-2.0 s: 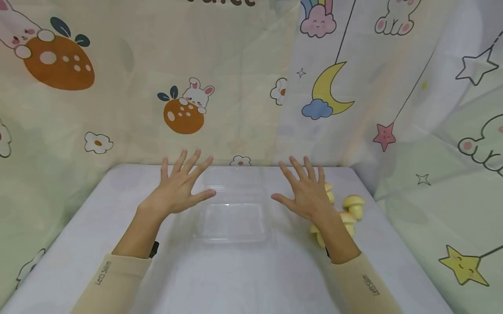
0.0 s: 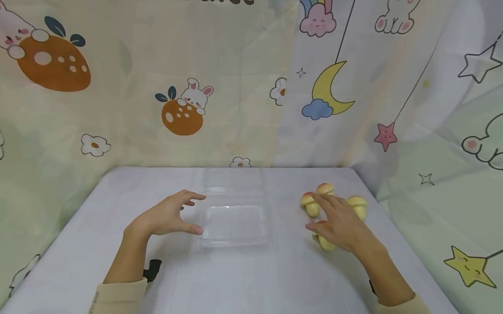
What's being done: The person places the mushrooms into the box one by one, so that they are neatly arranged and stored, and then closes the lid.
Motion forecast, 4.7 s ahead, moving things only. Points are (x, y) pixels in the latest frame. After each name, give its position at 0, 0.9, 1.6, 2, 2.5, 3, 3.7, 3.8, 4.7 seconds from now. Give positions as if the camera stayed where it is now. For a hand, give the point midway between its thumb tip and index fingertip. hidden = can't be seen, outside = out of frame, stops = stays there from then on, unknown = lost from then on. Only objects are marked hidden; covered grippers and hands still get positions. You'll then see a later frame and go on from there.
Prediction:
yellow toy mushroom with reddish cap: (324, 238) (324, 238) (321, 234) (316, 228) (309, 222) (298, 215) (285, 208) (285, 208) (269, 198)
left hand: (204, 215) (201, 223) (200, 225) stops
right hand: (313, 211) (324, 217) (318, 229) (316, 222) (310, 216) (299, 209) (288, 202) (287, 201) (273, 192)

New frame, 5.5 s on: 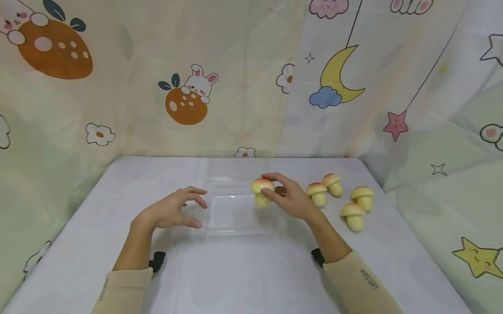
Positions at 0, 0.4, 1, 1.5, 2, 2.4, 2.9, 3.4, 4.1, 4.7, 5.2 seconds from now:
yellow toy mushroom with reddish cap: (263, 191) (256, 191) (243, 192) (234, 193) (228, 196) (227, 196) (222, 199) stops
right hand: (264, 185) (256, 185) (241, 185) (232, 187) (225, 191) (224, 190) (219, 195) (219, 197) (219, 195) (226, 190) (232, 188)

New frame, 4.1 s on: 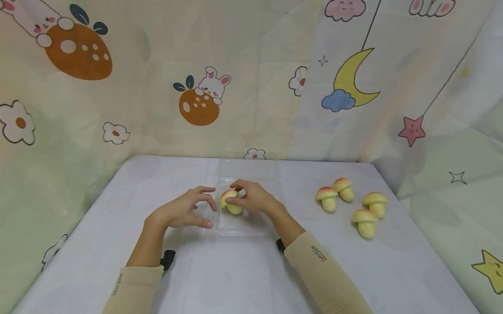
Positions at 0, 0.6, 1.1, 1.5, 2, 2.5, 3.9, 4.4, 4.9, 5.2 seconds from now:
right hand: (228, 195) (236, 190) (241, 189) (247, 189) (258, 189) (271, 190) (322, 198) (336, 204) (349, 206) (354, 209)

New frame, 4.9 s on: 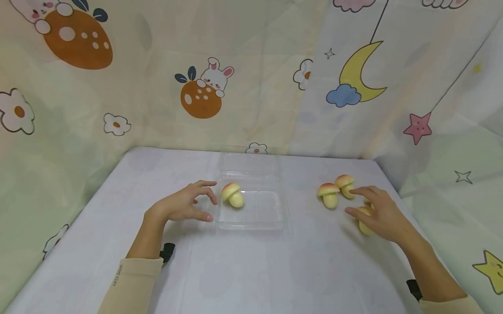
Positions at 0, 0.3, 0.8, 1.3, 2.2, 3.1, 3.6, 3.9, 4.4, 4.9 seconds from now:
yellow toy mushroom with pale orange cap: (365, 221) (365, 221) (365, 221) (365, 221) (365, 219) (363, 218) (357, 213) (351, 211) (345, 210) (336, 209)
right hand: (352, 204) (357, 207) (366, 214) (370, 215) (368, 217) (366, 215) (361, 212) (355, 210) (349, 209) (342, 207)

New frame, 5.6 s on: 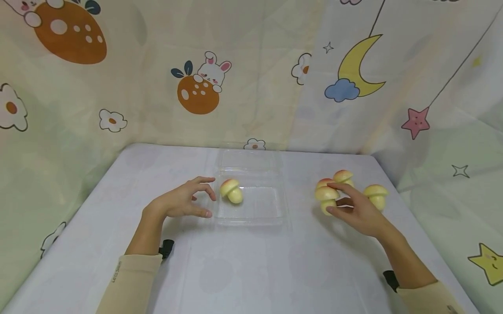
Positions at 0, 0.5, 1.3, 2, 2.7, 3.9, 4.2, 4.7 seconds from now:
yellow toy mushroom with pale orange cap: (327, 200) (322, 197) (310, 195) (303, 193) (296, 185) (276, 177) (271, 177) (266, 179)
right hand: (331, 198) (326, 196) (314, 195) (306, 192) (299, 184) (278, 178) (273, 178) (269, 178)

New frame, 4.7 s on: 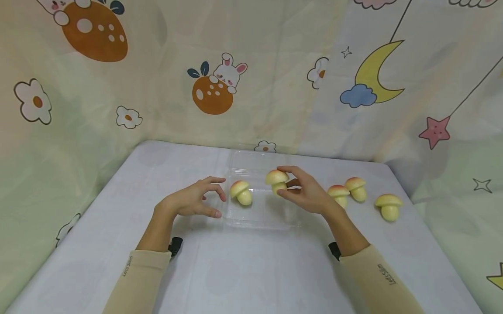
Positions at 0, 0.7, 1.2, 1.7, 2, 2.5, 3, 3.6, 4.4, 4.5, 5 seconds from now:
yellow toy mushroom with pale orange cap: (277, 182) (265, 183) (261, 183) (260, 186) (260, 190) stops
right hand: (280, 181) (265, 182) (262, 182) (260, 185) (260, 187) (259, 190) (258, 191) (262, 187) (272, 186) (272, 187) (279, 187)

